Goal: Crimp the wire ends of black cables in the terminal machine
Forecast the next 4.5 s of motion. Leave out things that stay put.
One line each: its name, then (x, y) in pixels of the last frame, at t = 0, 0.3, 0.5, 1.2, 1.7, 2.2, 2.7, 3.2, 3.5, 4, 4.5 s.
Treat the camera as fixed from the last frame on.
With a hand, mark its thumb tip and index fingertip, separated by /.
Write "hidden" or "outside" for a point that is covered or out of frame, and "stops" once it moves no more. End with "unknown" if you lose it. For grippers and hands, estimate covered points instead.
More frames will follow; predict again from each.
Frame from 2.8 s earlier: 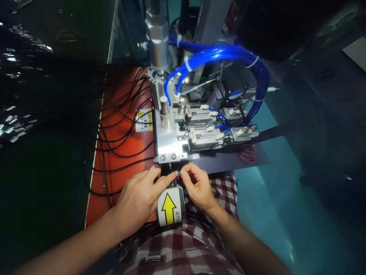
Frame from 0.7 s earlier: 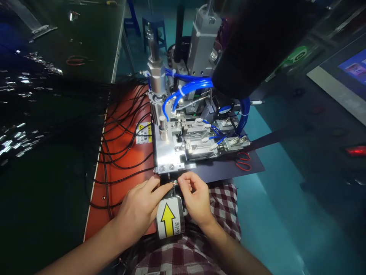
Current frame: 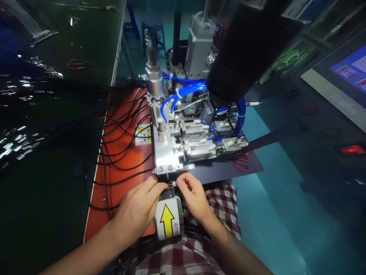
left hand: (158, 191)/(168, 188) (159, 192)/(169, 188) (158, 192)/(169, 188) (157, 193)/(166, 185) (156, 194)/(166, 190) (149, 196)/(162, 193) (147, 196)/(161, 194) (147, 197)/(161, 195) (148, 198)/(161, 196) (147, 198)/(162, 196) (150, 196)/(164, 195)

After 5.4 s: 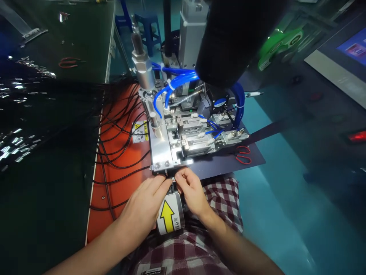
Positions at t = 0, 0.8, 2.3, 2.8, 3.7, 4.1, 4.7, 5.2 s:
black cable with stripped wire ends: (108, 196) (108, 196) (108, 196) (108, 196) (108, 196) (95, 222) (98, 225) (102, 219)
left hand: (161, 195)/(174, 181) (163, 193)/(173, 181) (162, 192)/(172, 181) (138, 214)/(146, 190) (101, 213)/(121, 208) outside/(173, 255) (170, 226)/(177, 212) (173, 204)/(180, 208)
right hand: (176, 174)/(178, 181) (177, 178)/(179, 183) (174, 173)/(178, 182) (174, 174)/(176, 182) (209, 178)/(205, 183) (209, 182)/(203, 189) (182, 209)/(183, 213) (185, 196)/(184, 200)

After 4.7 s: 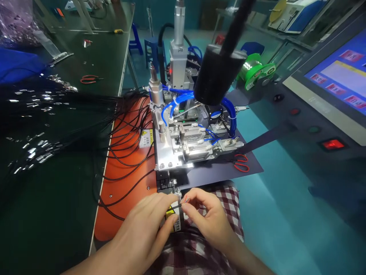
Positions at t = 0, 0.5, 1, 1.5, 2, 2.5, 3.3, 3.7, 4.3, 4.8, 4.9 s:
black cable with stripped wire ends: (112, 213) (116, 206) (116, 207) (116, 209) (118, 204) (119, 202) (119, 200) (120, 200) (116, 207) stops
left hand: (172, 218)/(179, 206) (175, 199)/(181, 204) (174, 200)/(179, 203) (179, 195)/(177, 200) (177, 195)/(176, 199) (177, 199)/(175, 197) (178, 202)/(174, 199) (178, 202)/(174, 200) (177, 193)/(175, 201) stops
right hand: (183, 205)/(184, 209) (186, 191)/(185, 196) (182, 196)/(183, 198) (177, 201)/(179, 205) (181, 198)/(182, 203) (182, 194)/(181, 197) (182, 194)/(180, 200) (181, 195)/(180, 201) (181, 195)/(181, 198) stops

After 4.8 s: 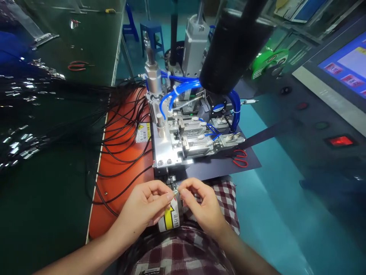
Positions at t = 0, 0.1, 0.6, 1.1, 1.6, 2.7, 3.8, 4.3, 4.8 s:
black cable with stripped wire ends: (109, 209) (108, 209) (108, 209) (109, 199) stops
left hand: (176, 192)/(172, 201) (176, 193)/(172, 202) (173, 194)/(174, 203) (161, 185)/(170, 182) (163, 186)/(171, 178) (164, 187)/(172, 179) stops
right hand: (181, 190)/(179, 195) (180, 191)/(177, 195) (178, 189)/(179, 198) (178, 175)/(180, 181) stops

